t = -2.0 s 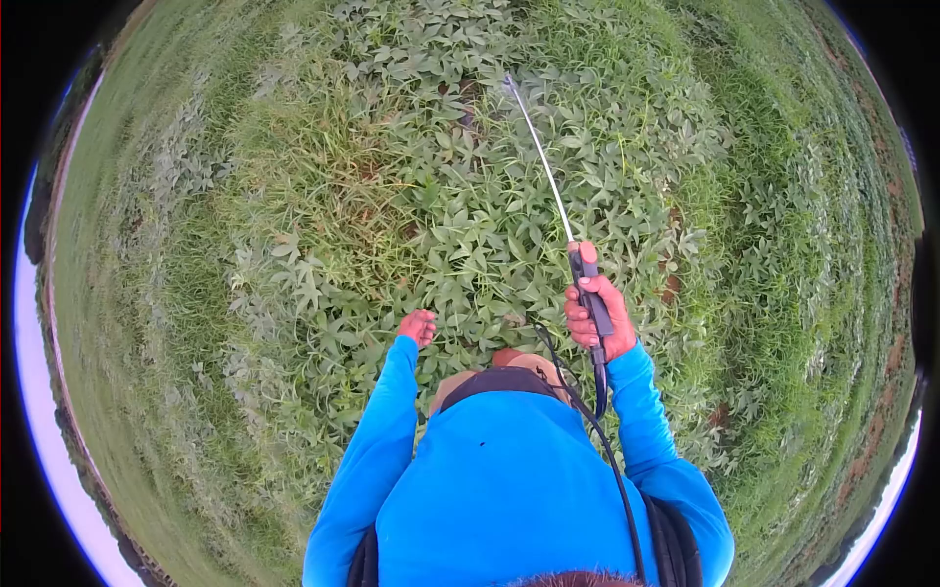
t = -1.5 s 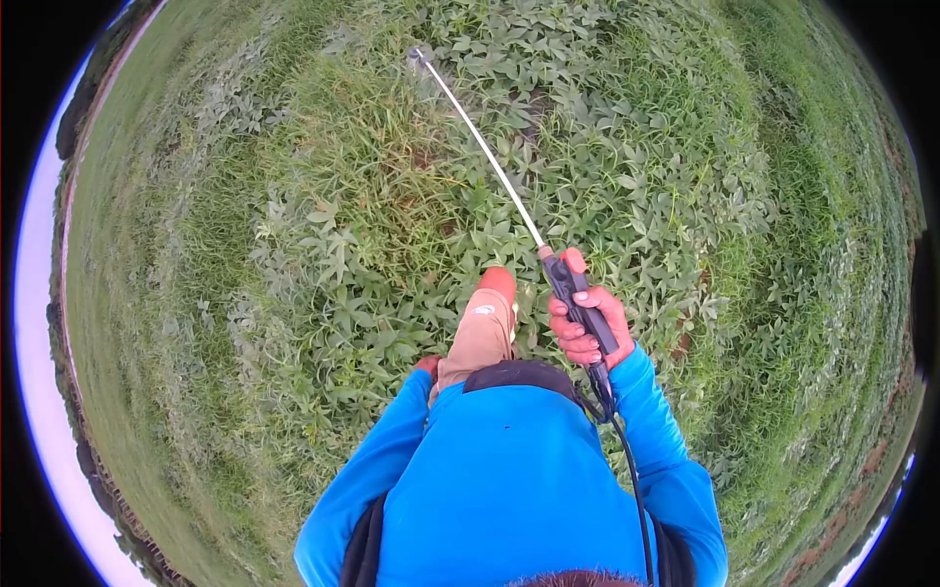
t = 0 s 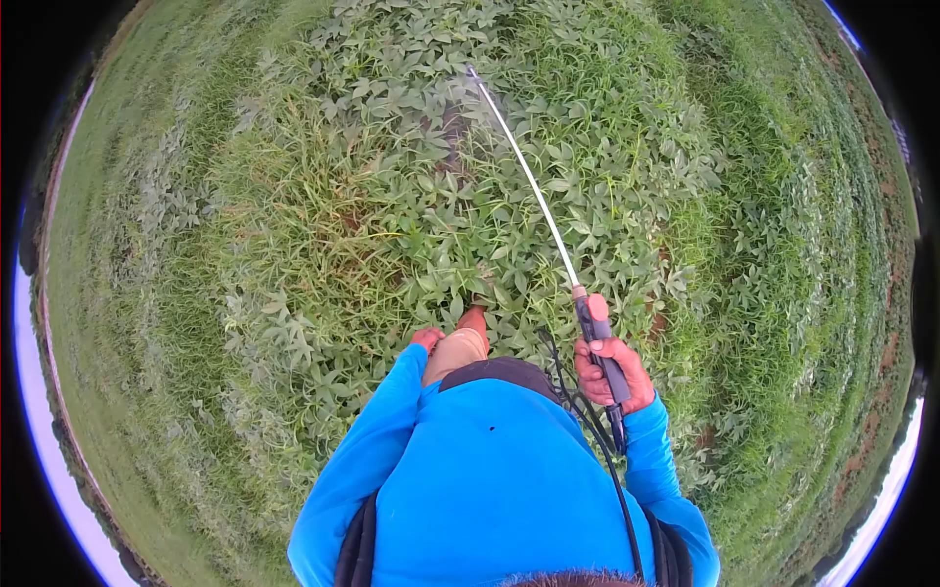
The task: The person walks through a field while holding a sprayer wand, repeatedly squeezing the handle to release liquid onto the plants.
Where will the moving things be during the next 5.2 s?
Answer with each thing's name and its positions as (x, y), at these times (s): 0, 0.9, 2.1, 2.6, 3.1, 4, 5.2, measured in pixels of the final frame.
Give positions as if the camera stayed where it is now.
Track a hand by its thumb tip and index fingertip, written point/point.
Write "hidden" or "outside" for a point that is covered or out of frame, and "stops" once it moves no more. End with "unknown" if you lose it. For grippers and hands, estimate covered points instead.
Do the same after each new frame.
sprayer wand with black and orange handle: (570, 273) (638, 102) (383, 38) outside (473, 10) (546, 8) outside
left hand: (441, 332)/(441, 335) (446, 216)/(451, 225) (400, 193)/(405, 198) (398, 147)/(404, 156) (414, 178)/(417, 186) (431, 145)/(433, 152) (427, 67)/(432, 75)
right hand: (597, 342)/(589, 354) (654, 139)/(642, 152) (438, 39)/(444, 51) outside (500, 29)/(499, 42) (554, 30)/(555, 41) outside

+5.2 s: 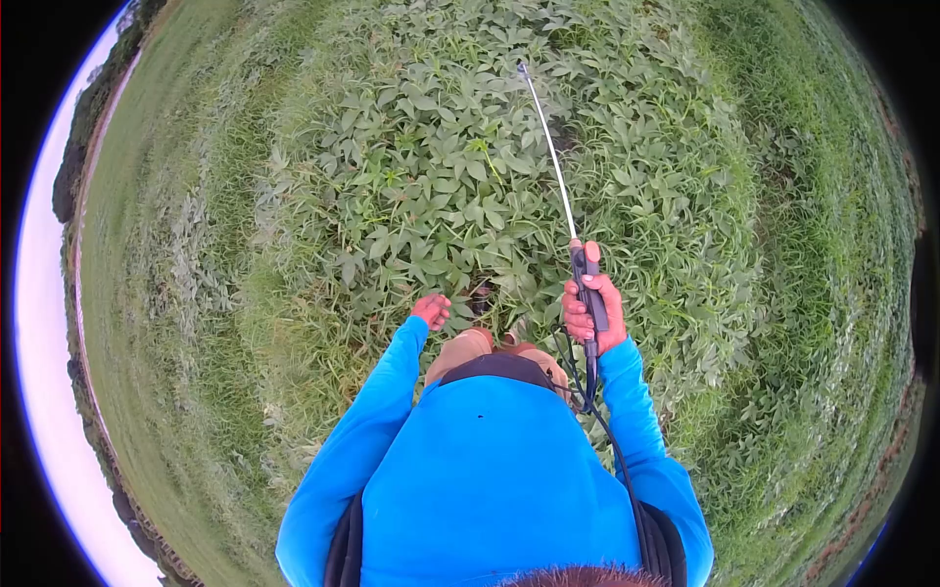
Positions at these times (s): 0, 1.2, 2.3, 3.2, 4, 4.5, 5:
sprayer wand with black and orange handle: (571, 232) (403, 84) (570, 145) (633, 40) (587, 4) outside outside
left hand: (441, 296)/(447, 305) (428, 263)/(433, 269) (457, 288)/(457, 293) (485, 195)/(484, 203) (482, 162)/(482, 168) (470, 117)/(473, 125) (474, 95)/(476, 105)
right hand: (589, 277)/(579, 291) (431, 107)/(434, 125) (576, 197)/(574, 211) (624, 65)/(623, 78) (609, 22)/(598, 29) outside outside

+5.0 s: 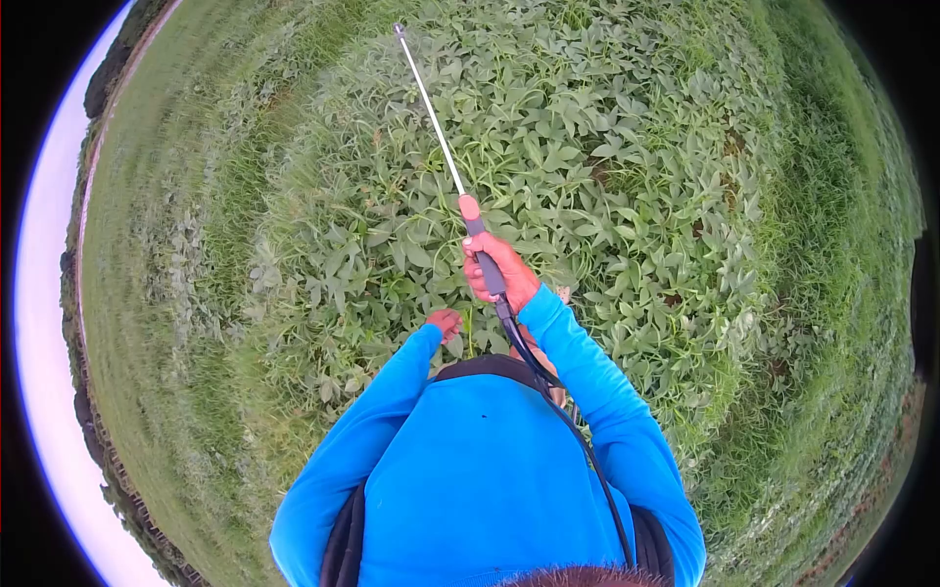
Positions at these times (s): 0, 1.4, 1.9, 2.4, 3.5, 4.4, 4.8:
sprayer wand with black and orange handle: (460, 188) (682, 213) (656, 120) (556, 61) (632, 47) (721, 53) (667, 4)
left hand: (459, 313)/(460, 320) (495, 299)/(496, 303) (500, 229)/(501, 239) (461, 248)/(461, 257) (524, 189)/(520, 197) (542, 172)/(537, 181) (566, 103)/(566, 110)
right hand: (471, 242)/(474, 256) (656, 242)/(646, 253) (666, 149)/(654, 161) (583, 89)/(578, 108) (640, 73)/(636, 87) (720, 71)/(715, 79) (686, 21)/(678, 24)

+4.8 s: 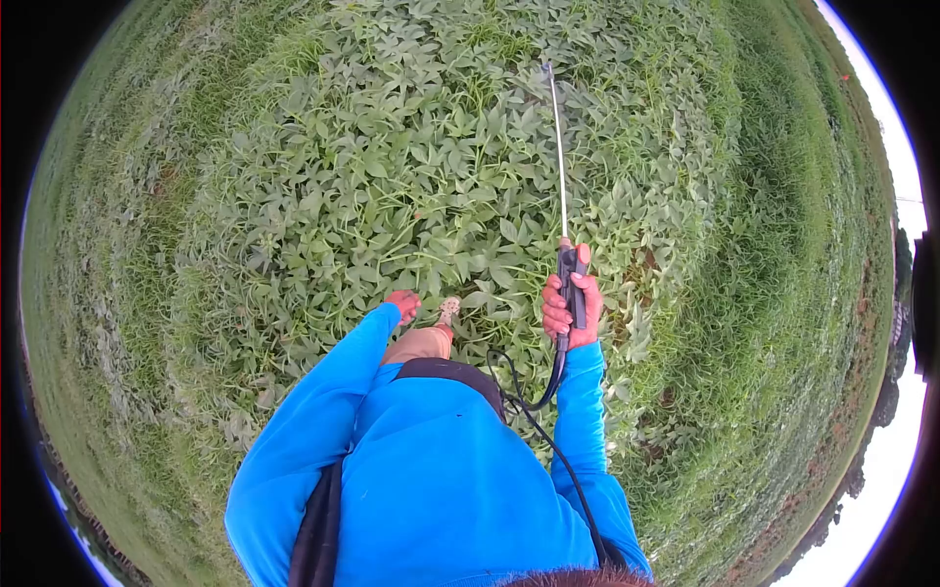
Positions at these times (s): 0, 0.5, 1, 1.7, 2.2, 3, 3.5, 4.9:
sprayer wand with black and orange handle: (564, 229) (477, 135) (461, 58) (591, 117) (664, 112) (611, 27) outside (628, 5)
left hand: (417, 300)/(417, 305) (400, 299)/(400, 303) (389, 274)/(390, 278) (402, 257)/(404, 266) (432, 196)/(432, 204) (432, 134)/(427, 145) (420, 101)/(415, 111) (470, 87)/(467, 94)
right hand: (580, 274)/(561, 285) (515, 175)/(497, 194) (473, 91)/(465, 109) (593, 153)/(584, 170) (647, 133)/(641, 145) (621, 49)/(616, 57) outside (632, 21)/(627, 28)

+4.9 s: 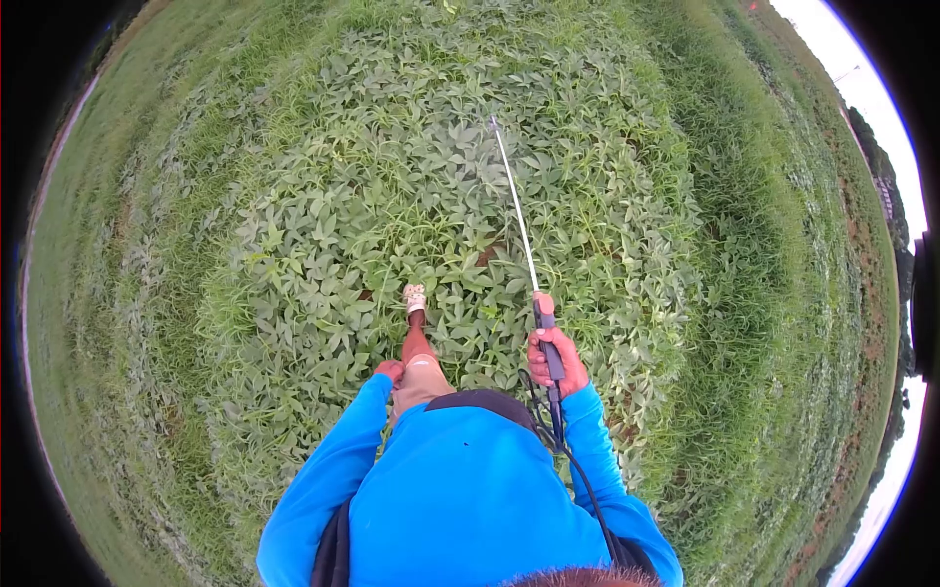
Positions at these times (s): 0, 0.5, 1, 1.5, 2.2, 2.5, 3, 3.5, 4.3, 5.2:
sprayer wand with black and orange handle: (535, 285) (570, 236) (398, 132) (351, 57) (462, 66) (528, 71) (594, 84) (563, 49) (491, 15) outside
left hand: (405, 367)/(405, 370) (403, 347)/(403, 351) (367, 296)/(371, 302) (335, 233)/(340, 239) (368, 221)/(371, 225) (419, 188)/(421, 195) (418, 196)/(418, 204) (406, 189)/(409, 198) (406, 207)/(405, 219) (386, 60)/(389, 65)
right hand: (542, 331)/(538, 343) (570, 279)/(564, 292) (433, 149)/(422, 167) (372, 69)/(366, 81) (488, 81)/(482, 93) (545, 91)/(545, 102) (594, 106)/(591, 116) (568, 63)/(565, 73) (511, 26)/(511, 33) outside

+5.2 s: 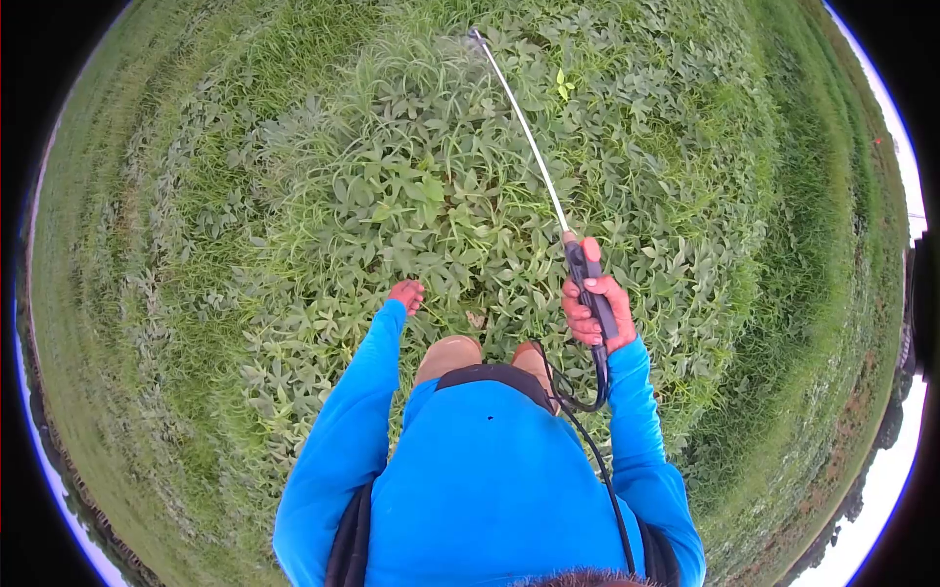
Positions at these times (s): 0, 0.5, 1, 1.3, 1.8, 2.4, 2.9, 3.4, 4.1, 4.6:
sprayer wand with black and orange handle: (564, 225) (645, 333) (718, 337) (733, 292) (710, 254) (648, 125) (625, 88) (680, 169) (724, 252) (658, 275)
left hand: (418, 282)/(421, 289) (444, 319)/(445, 324) (490, 270)/(490, 277) (498, 287)/(496, 293) (470, 287)/(470, 296) (471, 287)/(471, 294) (454, 302)/(456, 310) (500, 276)/(496, 285) (574, 241)/(571, 252) (561, 105)/(564, 123)
right hand: (591, 280)/(580, 294) (667, 393)/(651, 400) (707, 380)/(699, 389) (725, 327)/(717, 337) (721, 291)/(707, 296) (672, 163)/(661, 179) (614, 114)/(607, 131) (670, 195)/(657, 203) (713, 282)/(703, 285) (687, 349)/(688, 332)

